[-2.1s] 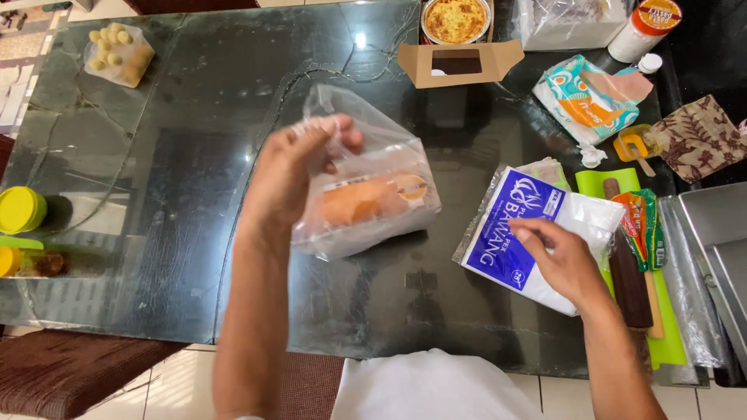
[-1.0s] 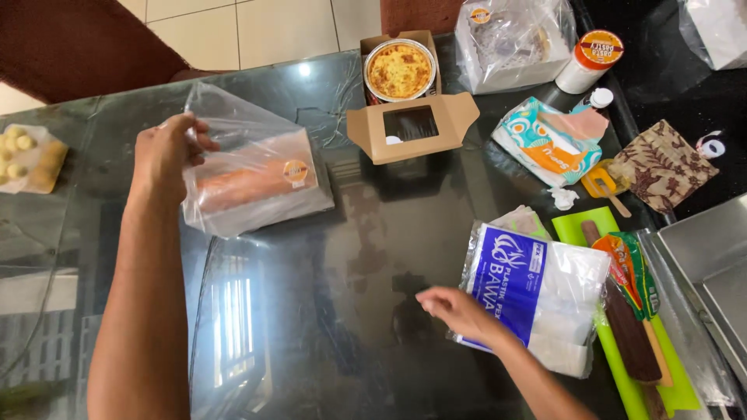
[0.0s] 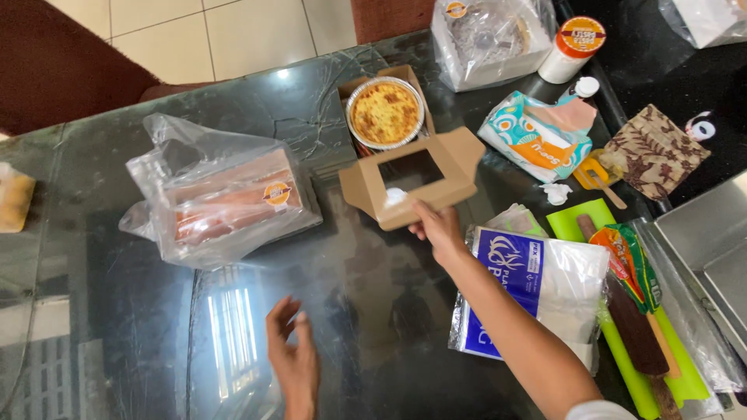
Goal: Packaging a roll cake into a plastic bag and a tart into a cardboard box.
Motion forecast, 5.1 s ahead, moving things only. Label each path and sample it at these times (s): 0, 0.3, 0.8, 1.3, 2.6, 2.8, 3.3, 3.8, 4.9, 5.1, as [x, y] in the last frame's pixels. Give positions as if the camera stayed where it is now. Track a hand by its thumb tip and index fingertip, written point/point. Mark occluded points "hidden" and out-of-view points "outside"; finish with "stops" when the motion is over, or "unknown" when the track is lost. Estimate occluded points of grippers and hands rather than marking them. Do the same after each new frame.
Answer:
brown windowed cardboard box with tart: [394, 131] [405, 184] [423, 188] [409, 234] [379, 370] [376, 360] [379, 383] [387, 377] [379, 370] [383, 368]
left hand: [299, 315]/[285, 299] [354, 234]/[345, 215] [356, 199]/[350, 201] [376, 292]/[365, 294] [272, 378]/[284, 368] [250, 315]/[262, 299] [263, 331]/[300, 324] [338, 366]/[326, 343] [362, 392]/[352, 370] [363, 388]/[352, 369]
right hand: [416, 203]/[414, 207] [465, 259]/[460, 260] [537, 198]/[537, 198] [512, 209]/[512, 208] [421, 269]/[411, 264] [411, 249]/[397, 243] [422, 252]/[401, 274] [417, 323]/[412, 305] [421, 328]/[420, 313] [430, 324]/[430, 311]

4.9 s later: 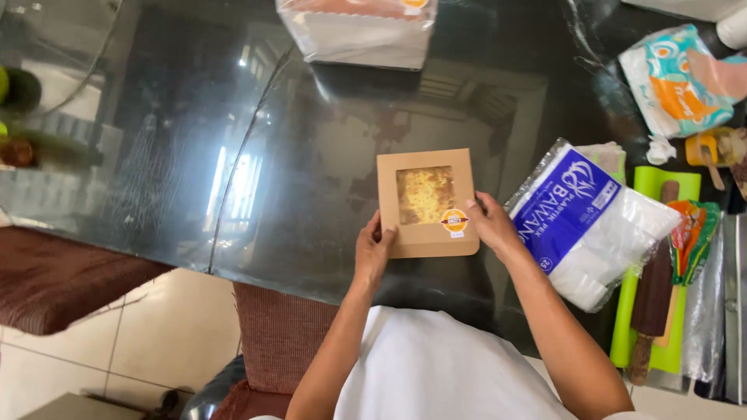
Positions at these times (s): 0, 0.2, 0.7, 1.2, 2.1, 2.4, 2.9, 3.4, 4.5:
brown windowed cardboard box with tart: [427, 202] [434, 203] [441, 201] [439, 198] [437, 204] [426, 202] [414, 195] stops
left hand: [392, 225]/[387, 209] [392, 225]/[385, 210] [403, 225]/[391, 206] [404, 225]/[393, 216] [393, 239]/[387, 219] [404, 262]/[395, 216] [389, 255]/[381, 217] [392, 257]/[379, 219] [388, 258]/[374, 218]
right hand: [468, 201]/[469, 194] [478, 201]/[478, 196] [487, 198]/[487, 194] [484, 195]/[484, 195] [492, 204]/[484, 200] [466, 229]/[470, 197] [438, 217]/[466, 179] [438, 217]/[465, 183] [434, 204]/[449, 174]

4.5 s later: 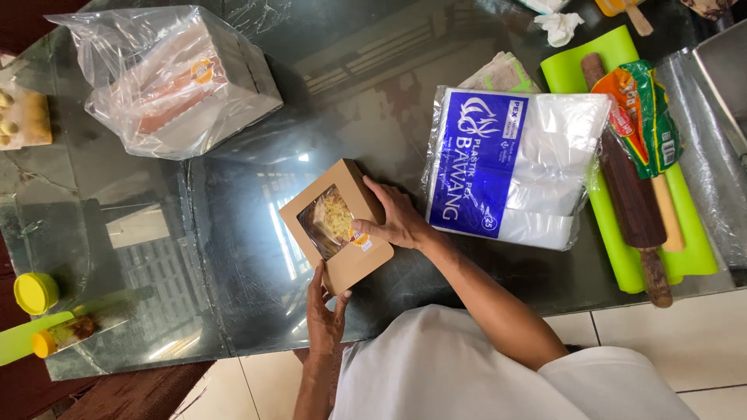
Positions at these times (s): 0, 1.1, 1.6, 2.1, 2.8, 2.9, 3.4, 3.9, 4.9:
left hand: [351, 291]/[320, 262] [352, 287]/[322, 255] [375, 266]/[364, 221] [381, 265]/[364, 223] [385, 269]/[360, 226] [375, 251]/[358, 216] [358, 183]/[360, 180] [360, 183]/[359, 176] [371, 186]/[362, 183]
right hand: [356, 226]/[368, 178] [393, 220]/[391, 209] [389, 229]/[389, 209] [389, 229]/[394, 212] [385, 229]/[380, 199] [389, 232]/[380, 201] [387, 238]/[378, 202] [387, 234]/[379, 202] [382, 228]/[384, 215]

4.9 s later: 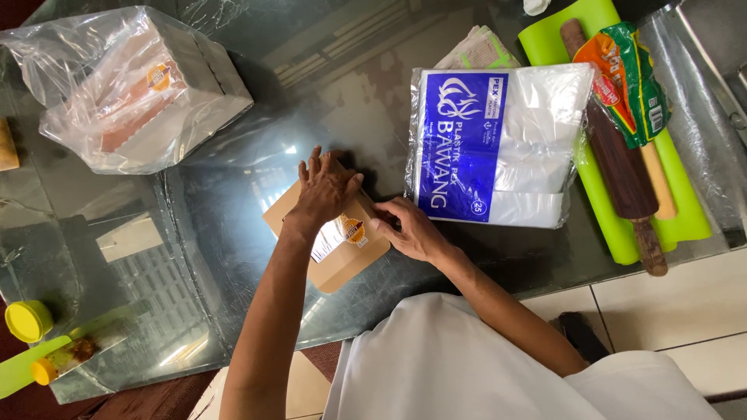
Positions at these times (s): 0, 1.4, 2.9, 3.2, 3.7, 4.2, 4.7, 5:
brown windowed cardboard box with tart: [328, 226] [332, 221] [327, 220] [327, 218] [325, 223] [333, 214] [365, 189] [361, 197]
left hand: [361, 178]/[352, 176] [283, 228]/[274, 190] [338, 180]/[339, 167] [344, 177]/[348, 169] [346, 177]/[343, 166] [267, 217]/[263, 198] [334, 279]/[325, 266] [330, 289]/[311, 271]
right hand: [376, 222]/[377, 207] [390, 223]/[390, 214] [380, 229]/[370, 199] [377, 233]/[370, 200] [376, 235]/[368, 204] [383, 237]/[375, 210] [407, 220]/[409, 188] [400, 267]/[374, 224]

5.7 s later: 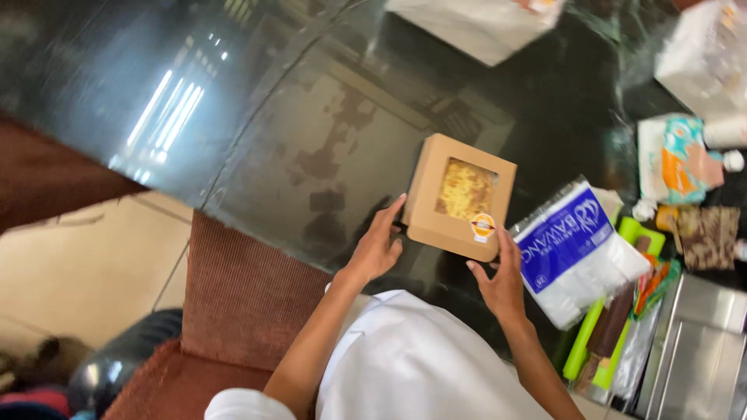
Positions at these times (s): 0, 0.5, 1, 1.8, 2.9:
brown windowed cardboard box with tart: [461, 196] [451, 194] [444, 193] [429, 171] [438, 100]
left hand: [399, 241]/[405, 200] [422, 245]/[433, 202] [412, 225]/[423, 192] [399, 201]/[397, 185] unknown
right hand: [472, 262]/[503, 225] [480, 257]/[501, 226] [479, 257]/[507, 227] [479, 230]/[482, 215] outside

